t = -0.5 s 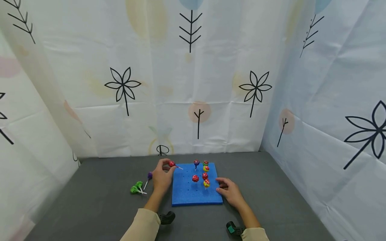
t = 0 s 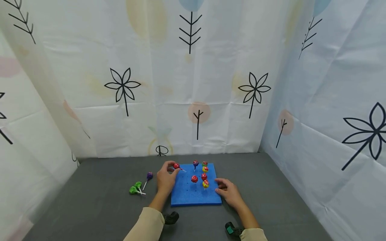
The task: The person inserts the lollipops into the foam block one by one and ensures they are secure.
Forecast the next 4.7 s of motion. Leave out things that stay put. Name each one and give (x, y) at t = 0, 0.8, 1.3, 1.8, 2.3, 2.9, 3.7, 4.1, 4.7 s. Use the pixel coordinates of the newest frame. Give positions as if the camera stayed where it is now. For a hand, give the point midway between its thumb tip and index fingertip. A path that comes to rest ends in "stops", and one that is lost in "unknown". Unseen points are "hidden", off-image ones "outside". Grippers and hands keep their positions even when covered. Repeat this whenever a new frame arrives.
red lollipop: (176, 166) (183, 164) stops
left hand: (176, 166) (182, 166) (186, 166) (185, 166) (184, 166) (175, 168) (166, 173) (158, 178) (145, 181)

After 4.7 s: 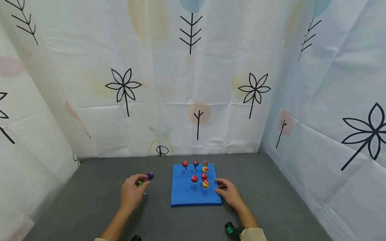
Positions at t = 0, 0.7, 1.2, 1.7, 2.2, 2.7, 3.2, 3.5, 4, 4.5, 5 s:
green lollipop: (133, 190) (133, 190) (132, 188) (132, 188) (134, 188) (135, 185) (139, 179) (142, 175) (154, 170) (161, 169) (167, 169)
left hand: (146, 181) (137, 187) (133, 187) (134, 188) (134, 190) (135, 186) (139, 179) (143, 175) (153, 170) (160, 170) (166, 170)

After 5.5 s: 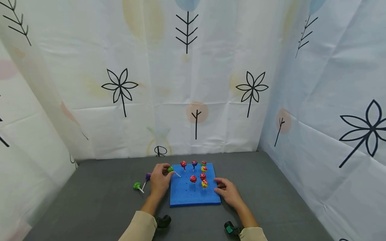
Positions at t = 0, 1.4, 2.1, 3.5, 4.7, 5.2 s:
green lollipop: (171, 169) (180, 169) stops
left hand: (170, 170) (180, 170) (180, 170) (167, 166) (141, 177) (137, 181)

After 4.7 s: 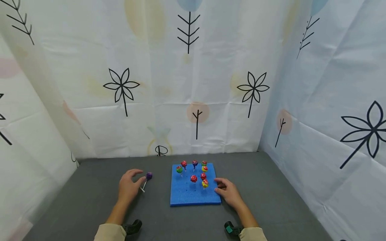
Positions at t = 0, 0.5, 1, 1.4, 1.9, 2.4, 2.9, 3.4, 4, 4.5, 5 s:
green lollipop: hidden hidden (138, 184) (139, 184) (140, 185) (140, 186) (140, 186) (141, 182) (148, 175) (153, 174) (163, 173)
left hand: (142, 176) (138, 180) (137, 183) (137, 185) (138, 187) (139, 187) (139, 187) (140, 182) (146, 175) (152, 175) (161, 174)

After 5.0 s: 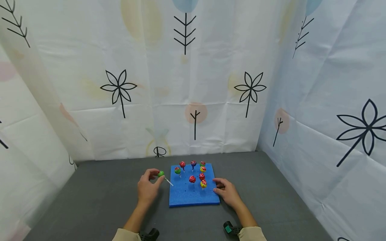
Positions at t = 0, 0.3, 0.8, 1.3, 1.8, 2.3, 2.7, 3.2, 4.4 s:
green lollipop: (161, 174) (167, 174) (173, 174) (177, 176) (180, 176) (184, 176) stops
left hand: (159, 175) (165, 173) (172, 174) (176, 176) (179, 176) (183, 177) (185, 178) (185, 178) (176, 180)

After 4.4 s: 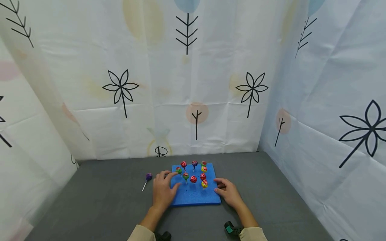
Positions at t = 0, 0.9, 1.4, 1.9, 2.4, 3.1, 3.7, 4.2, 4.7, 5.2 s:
purple lollipop: (149, 176) (149, 176) (149, 176) (149, 176) (149, 176) (148, 176) (149, 175) (153, 172) (157, 173) (161, 175)
left hand: (177, 179) (165, 178) (159, 174) (156, 172) (151, 175) (150, 177) (150, 175) (155, 172) (158, 173) (160, 176)

